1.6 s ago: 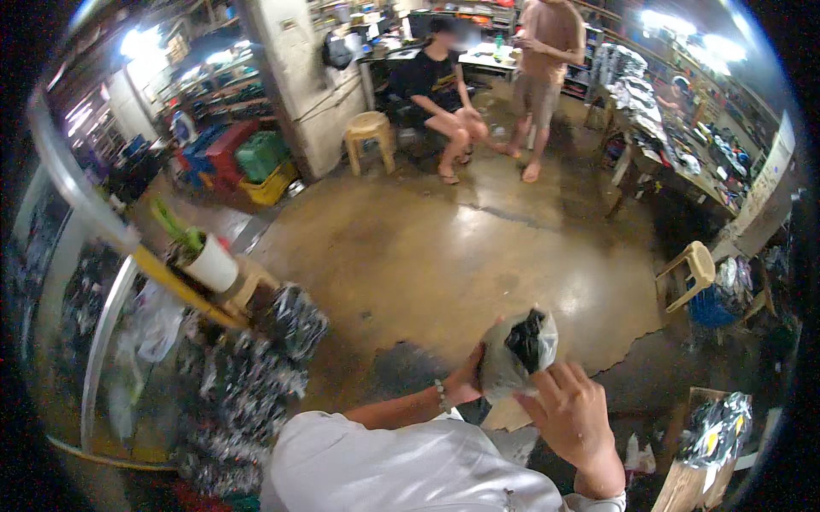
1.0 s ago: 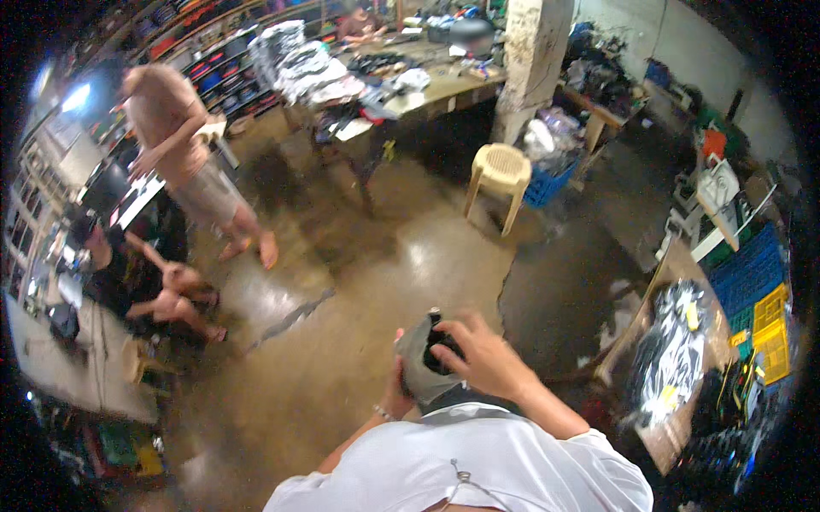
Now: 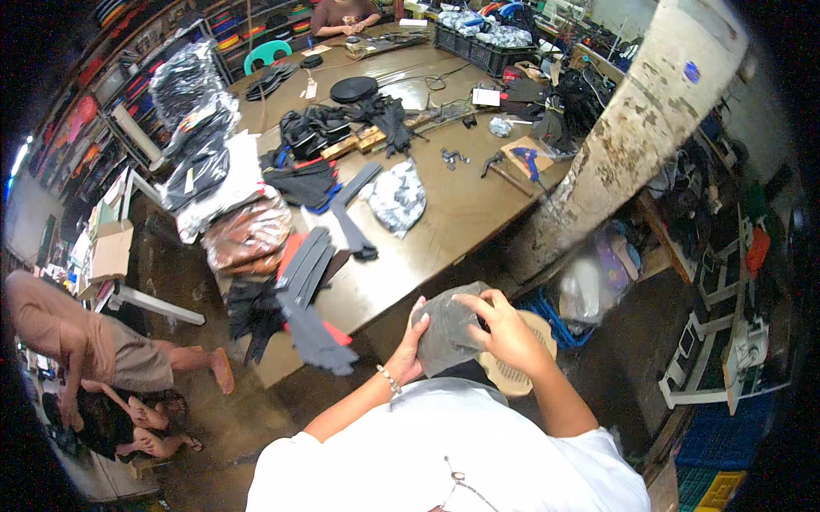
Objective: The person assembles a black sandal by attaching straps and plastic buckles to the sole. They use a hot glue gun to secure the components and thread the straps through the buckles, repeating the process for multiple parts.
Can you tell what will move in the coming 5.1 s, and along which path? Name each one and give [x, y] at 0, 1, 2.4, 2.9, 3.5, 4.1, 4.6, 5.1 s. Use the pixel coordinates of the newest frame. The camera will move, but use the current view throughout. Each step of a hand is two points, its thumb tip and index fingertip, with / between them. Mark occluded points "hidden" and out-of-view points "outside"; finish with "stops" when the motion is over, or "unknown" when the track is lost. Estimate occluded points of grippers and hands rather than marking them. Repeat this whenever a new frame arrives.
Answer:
small clear plastic bag of black buckles: [450, 328] [457, 71] [459, 88] stops
black sandal with a long loose strap: [336, 122] [336, 122] [316, 100] [479, 129] [475, 195] [470, 195] stops
stacked pair of black sandals: [302, 129] [302, 129] [291, 114] [377, 159] [443, 202] [432, 200] stops
clear plastic bag of grey-white labels: [396, 197] [396, 197] [396, 197] [396, 197] [396, 197] [389, 194] [338, 143] [347, 152]
left hand: [423, 317]/[424, 299] [349, 103]/[347, 104] [305, 128]/[296, 134] [405, 202]/[390, 202] [471, 231]/[444, 235] [382, 199]/[370, 209] [318, 148]/[316, 159] [442, 338]/[436, 338]
right hand: [466, 334]/[463, 299] [458, 60]/[462, 56] [325, 109]/[323, 111] [490, 148]/[477, 150] [487, 221]/[489, 205] [481, 215]/[482, 206] [470, 211]/[472, 212] [526, 285]/[529, 286]

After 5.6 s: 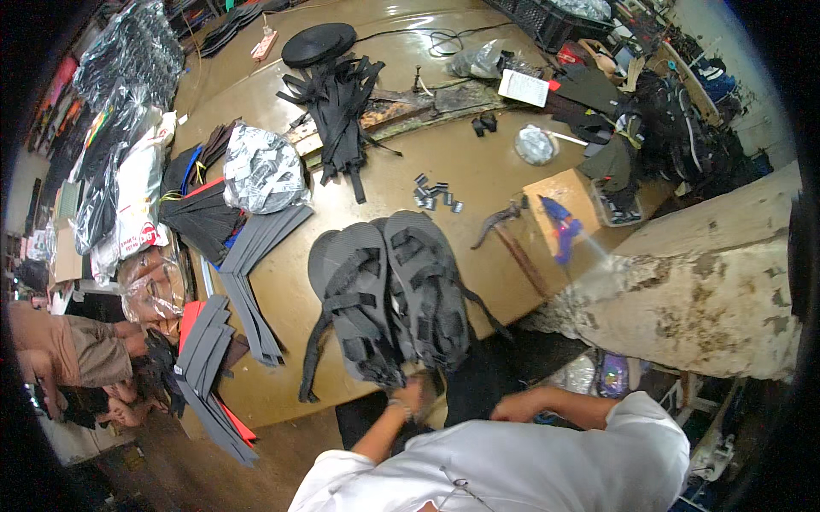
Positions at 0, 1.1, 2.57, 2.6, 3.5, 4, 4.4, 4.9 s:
black sandal with a long loose strap: [429, 288] [429, 288] [429, 288] [429, 288] [429, 288] [429, 288] [429, 288] [404, 293]
left hand: [428, 398]/[424, 381] [377, 388]/[368, 379] [355, 422]/[358, 406] [356, 423]/[359, 407] [317, 375]/[315, 370] [315, 442]/[317, 415] outside [350, 338]/[305, 302]
right hand: [504, 437]/[500, 431] [485, 51]/[490, 30] [477, 169]/[476, 162] [478, 168]/[475, 160] [495, 63]/[495, 56] [488, 145]/[486, 140] [481, 251]/[471, 257] [424, 311]/[422, 297]

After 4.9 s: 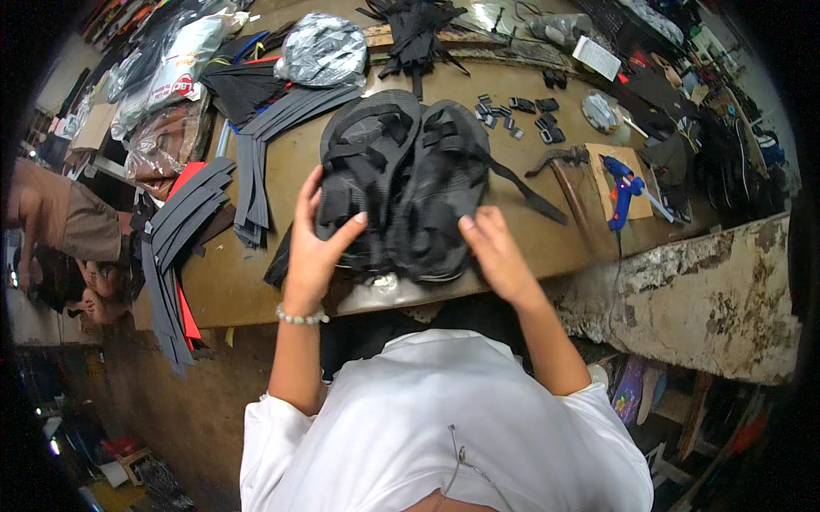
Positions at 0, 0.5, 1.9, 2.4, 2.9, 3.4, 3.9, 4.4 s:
black sandal with a long loose strap: [443, 189] [430, 178] [292, 76] [441, 228] [425, 237] [441, 184] [439, 172] [424, 181]
stacked pair of black sandals: [363, 179] [337, 177] [143, 160] [136, 165] stops
black strapped sandal: hidden [391, 158] [178, 137] stops
left hand: [361, 220]/[322, 170] [329, 214]/[322, 191] [118, 182]/[102, 179] [386, 218]/[380, 188] [378, 239]/[359, 230] [410, 186]/[407, 161] [398, 169]/[392, 131] [382, 180]/[378, 170]
right hand: [461, 221]/[458, 216] [449, 184]/[439, 178] [312, 32]/[301, 48] [443, 187]/[470, 201] [446, 268]/[440, 247] [477, 199]/[476, 172] [424, 214]/[421, 193] [399, 221]/[403, 212]

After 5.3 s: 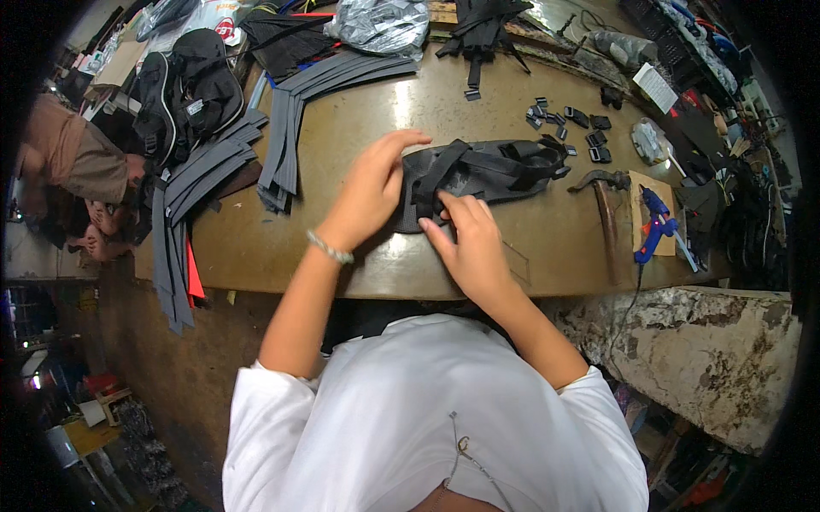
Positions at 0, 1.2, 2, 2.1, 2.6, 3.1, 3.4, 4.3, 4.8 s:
black sandal with a long loose strap: [471, 177] [469, 181] [475, 182] [477, 182] [407, 219] [406, 242] [399, 236] [400, 256] [390, 239]
black plastic buckle: [597, 140] [597, 140] [597, 140] [597, 140] [597, 140] [602, 124] [596, 75] [489, 56] [379, 197]
left hand: [404, 162]/[424, 140] [397, 207]/[406, 191] [482, 209]/[494, 180] [483, 215]/[491, 188] [370, 166]/[367, 179] [338, 27]/[391, 57] [423, 55]/[432, 55] [442, 49]/[464, 22] outside/[393, 42]
right hand: [430, 228]/[437, 211] [490, 221]/[475, 203] [489, 219]/[486, 212] [485, 209]/[486, 199] [597, 102]/[599, 113] [588, 115]/[605, 117] [618, 71]/[584, 43] [528, 61]/[481, 55] [376, 211]/[375, 176]

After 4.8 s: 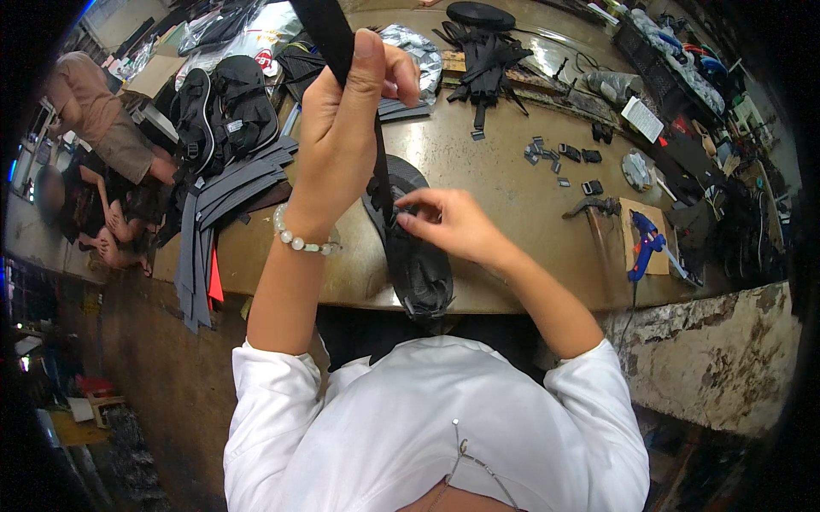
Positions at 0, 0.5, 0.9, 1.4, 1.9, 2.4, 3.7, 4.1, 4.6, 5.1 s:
black sandal with a long loose strap: [409, 239] [409, 233] [437, 178] [439, 173] [435, 173] [436, 175] [428, 177] [428, 181] [437, 182] [438, 185]
black plastic buckle: [397, 215] [410, 214] [446, 165] [437, 168] [431, 184] [434, 187] hidden hidden hidden hidden
left hand: [380, 44]/[422, 84] [417, 269]/[385, 209] [406, 140]/[432, 120] [438, 182]/[421, 180] [419, 194]/[418, 185] [429, 195]/[427, 186] [376, 180]/[373, 167] [380, 195]/[373, 185] [399, 191]/[395, 178] [393, 208]/[389, 198]
right hand: [395, 227]/[394, 199] [467, 187]/[445, 184] [577, 234]/[540, 218] [513, 282]/[495, 293] [454, 183]/[456, 177] [445, 194]/[445, 186] [416, 170]/[416, 190] [414, 187]/[404, 180] [414, 195]/[412, 188] [441, 203]/[451, 202]

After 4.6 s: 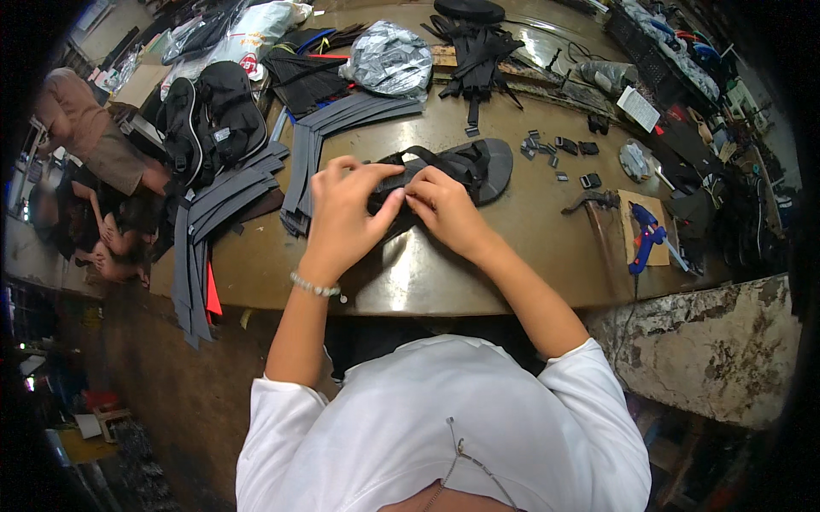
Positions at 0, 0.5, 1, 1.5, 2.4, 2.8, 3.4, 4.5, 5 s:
black sandal with a long loose strap: [433, 183] [434, 186] [433, 186] [431, 185] [435, 186] [437, 191] [446, 186] [452, 180] [452, 182]
black plastic buckle: hidden hidden [417, 223] [425, 223] [441, 223] [445, 210] [451, 186] [441, 189] [442, 184]
left hand: [394, 194]/[390, 181] [389, 211]/[384, 201] [389, 212]/[388, 202] [390, 216]/[389, 206] [389, 214]/[387, 205] [387, 234]/[394, 217] [398, 226]/[401, 222] [435, 192]/[429, 185] [439, 195]/[434, 194]
right hand: [410, 197]/[408, 190] [438, 205]/[448, 202] [367, 342]/[360, 334] [414, 199]/[414, 195] [417, 304]/[422, 296] [416, 312]/[420, 301] [454, 203]/[436, 178] [445, 202]/[433, 163] [450, 202]/[438, 157]

